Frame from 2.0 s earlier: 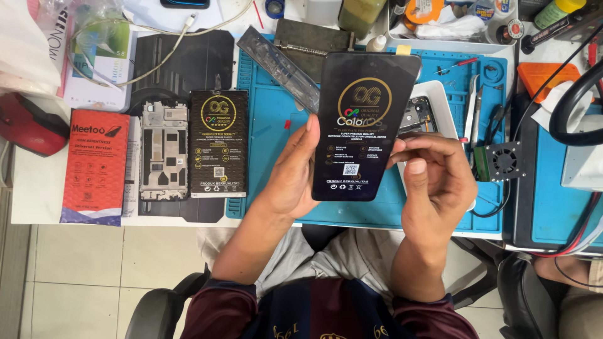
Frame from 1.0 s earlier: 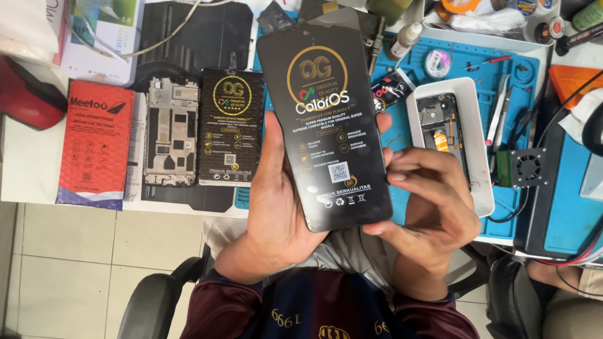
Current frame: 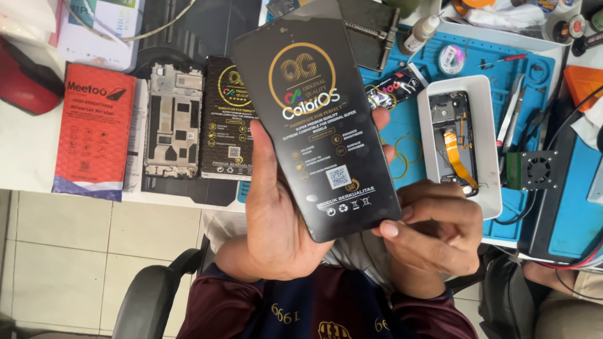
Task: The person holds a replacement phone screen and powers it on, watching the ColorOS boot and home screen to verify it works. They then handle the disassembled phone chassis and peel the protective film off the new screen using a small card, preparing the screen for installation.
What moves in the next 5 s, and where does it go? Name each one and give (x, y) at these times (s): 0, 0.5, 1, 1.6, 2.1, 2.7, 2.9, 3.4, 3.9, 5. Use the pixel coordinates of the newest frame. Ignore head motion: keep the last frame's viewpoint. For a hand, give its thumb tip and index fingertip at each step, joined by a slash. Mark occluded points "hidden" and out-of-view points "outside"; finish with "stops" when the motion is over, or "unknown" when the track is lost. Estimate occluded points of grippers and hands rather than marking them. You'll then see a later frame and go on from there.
phone with black replacement screen under printed OG film: (318, 126) (315, 123) (315, 121) (316, 121) (402, 128) (423, 154) (426, 151) (425, 147) (445, 183) (519, 306)
left hand: (249, 124)/(343, 106) (243, 123)/(330, 103) (243, 123)/(330, 103) (246, 123)/(337, 95) (325, 119)/(408, 117) (361, 147)/(407, 139) (358, 144)/(417, 139) (357, 144)/(413, 137) (371, 185)/(425, 176) (453, 325)/(537, 297)
right hand: (356, 220)/(384, 220) (345, 221)/(366, 220) (342, 227)/(347, 232) (331, 231)/(338, 239) (444, 209)/(460, 189) (454, 202)/(469, 189) (451, 198)/(466, 186) (448, 193)/(464, 183) (543, 245)/outside (543, 305)/(598, 328)

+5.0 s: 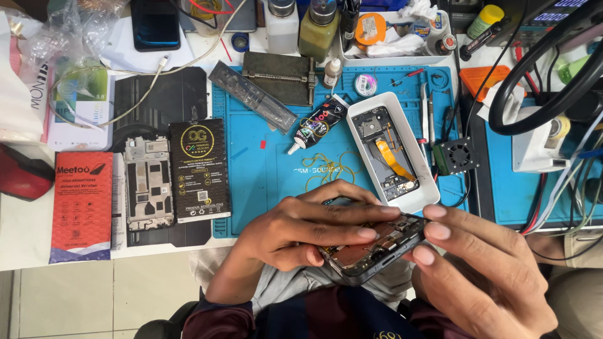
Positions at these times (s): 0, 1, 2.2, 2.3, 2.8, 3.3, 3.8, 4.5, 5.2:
phone with black replacement screen under printed OG film: (375, 247) (340, 176) (329, 164) (327, 161) (307, 151) (253, 151) (212, 153) (238, 154) (258, 145)
left hand: (315, 264)/(372, 234) (294, 167)/(349, 156) (285, 156)/(336, 154) (281, 153)/(336, 147) (264, 144)/(307, 137) (210, 149)/(256, 138) (168, 153)/(222, 142) (195, 156)/(240, 152) (215, 152)/(264, 138)
right hand: (414, 248)/(429, 249) (378, 168)/(393, 148) (357, 172)/(387, 129) (353, 175)/(380, 133) (324, 187)/(349, 140) (277, 194)/(306, 137) (248, 202)/(266, 145) (281, 210)/(272, 142) (264, 183)/(297, 123)

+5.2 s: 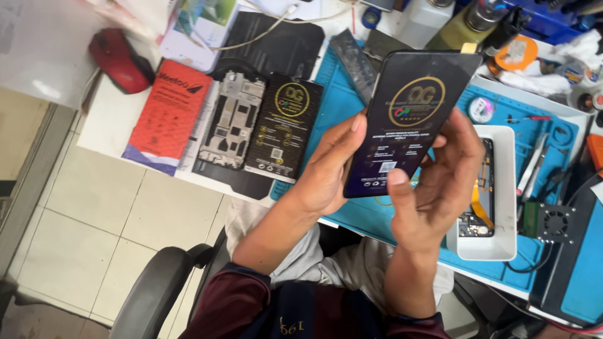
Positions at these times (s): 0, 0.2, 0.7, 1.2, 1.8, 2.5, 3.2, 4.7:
phone with black replacement screen under printed OG film: (405, 127) (418, 130) (426, 142) (417, 132) (420, 135) (425, 140) (436, 146) (431, 144)
left hand: (359, 117)/(411, 122) (375, 122)/(425, 128) (384, 133)/(432, 136) (367, 120)/(424, 124) (373, 123)/(424, 127) (380, 130)/(415, 134) (394, 143)/(435, 140) (388, 127)/(437, 139)
right hand: (394, 168)/(456, 121) (395, 169)/(467, 127) (441, 166)/(482, 141) (410, 177)/(469, 129) (392, 171)/(471, 134) (439, 164)/(481, 142) (417, 169)/(485, 146) (466, 177)/(483, 148)

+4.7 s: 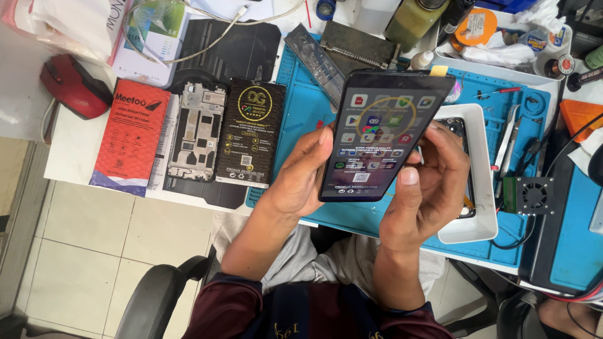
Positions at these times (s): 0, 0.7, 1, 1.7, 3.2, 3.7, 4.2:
phone with black replacement screen under printed OG film: (375, 138) (371, 131) (368, 130) (369, 129) (356, 122) stops
left hand: (329, 127)/(383, 131) (318, 123)/(379, 121) (315, 123)/(373, 116) (316, 122)/(371, 115) (303, 115)/(363, 109) stops
right hand: (412, 168)/(429, 135) (372, 172)/(419, 125) (372, 168)/(415, 122) (340, 186)/(416, 125) (360, 185)/(367, 161) (356, 181)/(362, 156) (356, 180)/(360, 157)

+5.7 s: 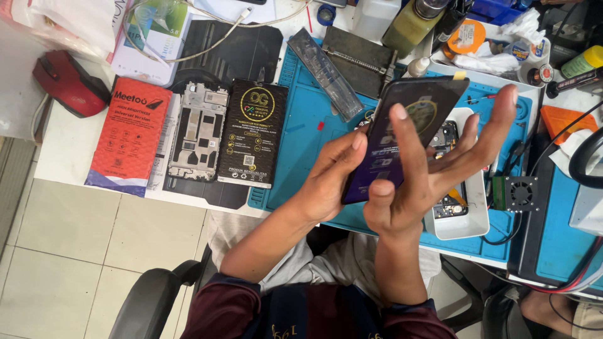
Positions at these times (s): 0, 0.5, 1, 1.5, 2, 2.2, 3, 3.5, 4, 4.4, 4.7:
phone with black replacement screen under printed OG film: (398, 141) (397, 141) (398, 142) (389, 137) (376, 131) (363, 125) (313, 105) (311, 106) (326, 107) (382, 142) (363, 127)
left hand: (359, 139)/(392, 133) (361, 141)/(391, 134) (360, 141)/(393, 130) (347, 135)/(386, 126) (330, 128)/(378, 123) (312, 125)/(370, 115) (260, 112)/(326, 91) (261, 113)/(327, 89) (277, 112)/(343, 97) (333, 138)/(376, 128) (312, 120)/(372, 111)
right hand: (387, 185)/(398, 114) (397, 186)/(405, 118) (392, 189)/(398, 115) (382, 192)/(387, 127) (373, 199)/(380, 140) (360, 203)/(367, 151) (324, 220)/(329, 174) (350, 210)/(350, 166) (319, 226)/(325, 177) (356, 208)/(376, 128) (326, 231)/(339, 172)

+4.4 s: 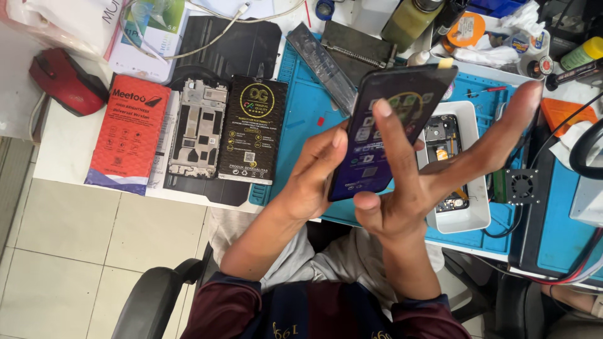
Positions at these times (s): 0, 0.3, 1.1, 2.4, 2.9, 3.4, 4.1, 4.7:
phone with black replacement screen under printed OG film: (384, 135) (366, 120) (387, 144) (352, 118) (335, 109) (339, 110) (384, 137) (363, 119)
left hand: (336, 132)/(378, 121) (314, 114)/(374, 103) (337, 137)/(386, 131) (295, 111)/(365, 104) (284, 107)/(353, 93) (287, 106)/(355, 93) (336, 128)/(389, 128) (310, 108)/(376, 110)
right hand: (360, 200)/(378, 120) (330, 225)/(341, 166) (382, 220)/(400, 145) (359, 233)/(365, 171) (340, 241)/(341, 184) (364, 234)/(365, 181) (446, 180)/(432, 88) (333, 249)/(332, 188)

